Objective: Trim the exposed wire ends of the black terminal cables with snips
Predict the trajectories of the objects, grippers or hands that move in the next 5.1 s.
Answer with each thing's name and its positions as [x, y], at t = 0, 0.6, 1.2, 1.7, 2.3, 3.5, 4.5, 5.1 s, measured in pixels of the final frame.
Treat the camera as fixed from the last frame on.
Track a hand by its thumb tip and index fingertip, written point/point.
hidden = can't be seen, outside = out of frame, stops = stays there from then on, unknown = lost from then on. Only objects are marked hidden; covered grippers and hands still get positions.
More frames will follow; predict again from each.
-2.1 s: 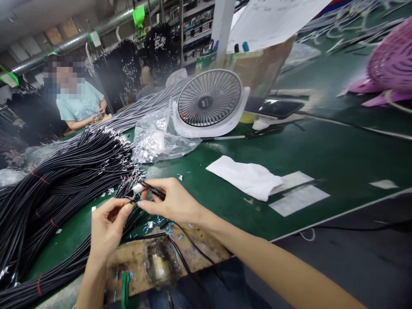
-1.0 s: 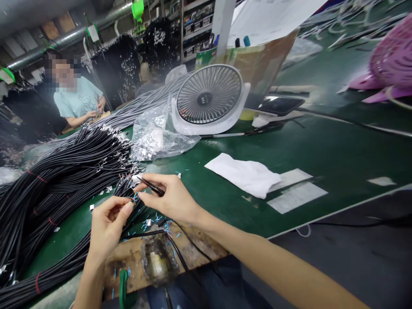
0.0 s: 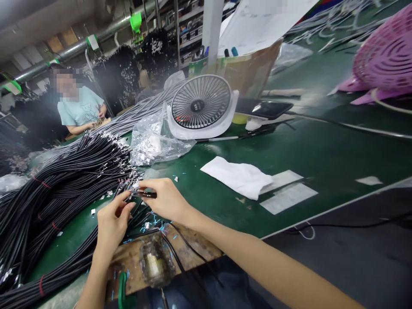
black thread snips: [145, 194] [145, 198] [146, 204] [144, 203] [146, 203] [142, 206] [146, 190] [144, 194]
black terminal cable: [123, 205] [123, 212] [117, 210] [113, 211] [115, 212] [118, 216] [127, 209] [118, 205]
left hand: [132, 202]/[130, 192] [134, 208]/[137, 203] [127, 205]/[127, 208] [125, 204]/[120, 207] [124, 203]/[122, 208] [131, 205]/[125, 222] [132, 205]/[134, 215] [130, 201]/[128, 197]
right hand: [143, 195]/[133, 194] [137, 199]/[134, 202] [137, 202]/[129, 199] [129, 200]/[126, 206] [129, 200]/[126, 197] [136, 202]/[133, 206] [139, 193]/[147, 199] [133, 195]/[130, 199]

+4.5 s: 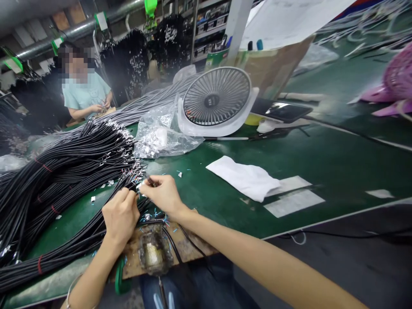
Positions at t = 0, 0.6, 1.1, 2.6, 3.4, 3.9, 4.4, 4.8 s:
black thread snips: [151, 181] [148, 185] [146, 191] [149, 185] [140, 189] [144, 190] [148, 187] [148, 188]
black terminal cable: [129, 198] [120, 193] [121, 196] [120, 190] [120, 195] [120, 195] [112, 194] [117, 196]
left hand: [134, 195]/[135, 205] [133, 191]/[130, 187] [130, 193]/[133, 195] [131, 190]/[125, 187] [128, 191]/[129, 201] [134, 192]/[131, 199] [134, 191]/[131, 181] [130, 192]/[131, 190]
right hand: [143, 183]/[151, 190] [137, 185]/[133, 188] [141, 191]/[137, 194] [138, 185]/[145, 192] [131, 189]/[136, 182] [134, 186]/[136, 188] [142, 195]/[126, 192] [145, 192]/[135, 194]

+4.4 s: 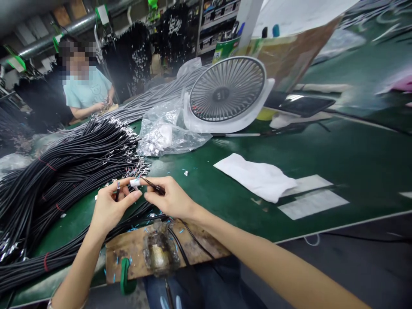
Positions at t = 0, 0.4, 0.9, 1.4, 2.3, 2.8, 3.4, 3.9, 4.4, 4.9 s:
black thread snips: [154, 186] [154, 188] [149, 199] [151, 190] [156, 188] [153, 193] [150, 197] [154, 192] [154, 193] [157, 192]
black terminal cable: [117, 194] [122, 196] [123, 200] [126, 200] [127, 198] [126, 204] [123, 201] [118, 200] [119, 200] [121, 197]
left hand: [140, 190]/[136, 180] [135, 191]/[135, 189] [139, 195]/[137, 196] [141, 196]/[137, 198] [140, 194]/[140, 197] [133, 194]/[136, 193] [133, 192]/[135, 192] [129, 194]/[130, 189] [131, 194]/[132, 189] [129, 192]/[130, 192]
right hand: [147, 195]/[131, 191] [151, 191]/[140, 193] [144, 200]/[136, 200] [151, 189]/[141, 188] [146, 188]/[140, 186] [144, 193]/[142, 198] [140, 197]/[141, 202] [138, 188]/[129, 183] [137, 188]/[128, 191] [140, 187]/[134, 186]

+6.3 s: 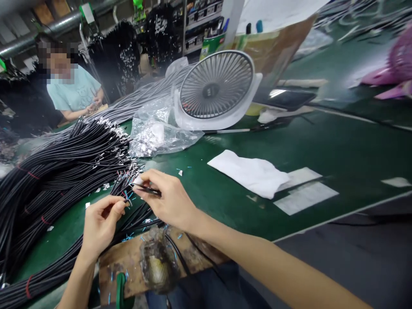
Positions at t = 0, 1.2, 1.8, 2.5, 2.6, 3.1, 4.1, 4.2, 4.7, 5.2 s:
black thread snips: [148, 190] [225, 146] [143, 204] [149, 196] [149, 194] [148, 198] [152, 204] [152, 203] stops
black terminal cable: [115, 206] [119, 215] [114, 209] [115, 212] [114, 212] [104, 217] [105, 219] [105, 219] [105, 214] [106, 215]
left hand: [125, 201]/[127, 206] [130, 207]/[129, 223] [131, 206]/[129, 211] [129, 206]/[130, 207] [129, 206]/[129, 207] [116, 207]/[117, 207] [117, 207]/[118, 209] stops
right hand: [136, 191]/[138, 192] [176, 145]/[194, 163] [139, 198]/[131, 200] [132, 194]/[145, 208] [131, 196]/[145, 210] [134, 197]/[127, 188] [131, 202]/[126, 205] [131, 201]/[126, 204] [133, 198]/[128, 200] [132, 199]/[127, 199]

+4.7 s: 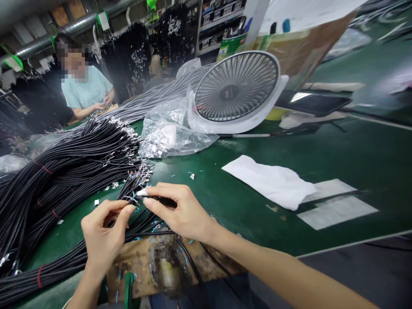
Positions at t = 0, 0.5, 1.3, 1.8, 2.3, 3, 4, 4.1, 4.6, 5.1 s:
black thread snips: [164, 201] [163, 202] [164, 202] [161, 198] [165, 189] [162, 202] [147, 210] [161, 199] [161, 189] [160, 185]
black terminal cable: [116, 212] [117, 213] [119, 210] [126, 215] [127, 216] [132, 217] [131, 216] [132, 213] [123, 213] [126, 213]
left hand: [130, 206]/[129, 208] [130, 206]/[130, 207] [131, 206]/[135, 208] [140, 209]/[140, 212] [140, 208]/[139, 210] [145, 211]/[144, 215] [146, 212]/[144, 218] [145, 211]/[143, 216] [140, 210]/[139, 216] [143, 210]/[138, 215]
right hand: [144, 198]/[139, 200] [144, 199]/[137, 199] [145, 198]/[139, 199] [142, 197]/[150, 207] [148, 187]/[149, 199] [144, 199]/[149, 210] [149, 202]/[154, 210] [147, 199]/[154, 210] [149, 184]/[160, 196] [146, 192]/[163, 203]

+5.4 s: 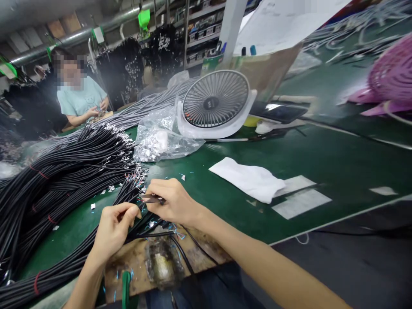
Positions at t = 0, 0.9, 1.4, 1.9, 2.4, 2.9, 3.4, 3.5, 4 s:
black thread snips: [153, 199] [157, 179] [168, 171] [163, 185] [164, 193] [162, 196] [160, 196] [160, 196] [163, 184]
right hand: [144, 198]/[154, 206] [143, 192]/[154, 201] [163, 169]/[165, 175] [147, 199]/[143, 195] [148, 197]/[141, 191] [150, 200]/[148, 207] [150, 198]/[147, 204] [151, 198]/[150, 205] [146, 202]/[145, 197]

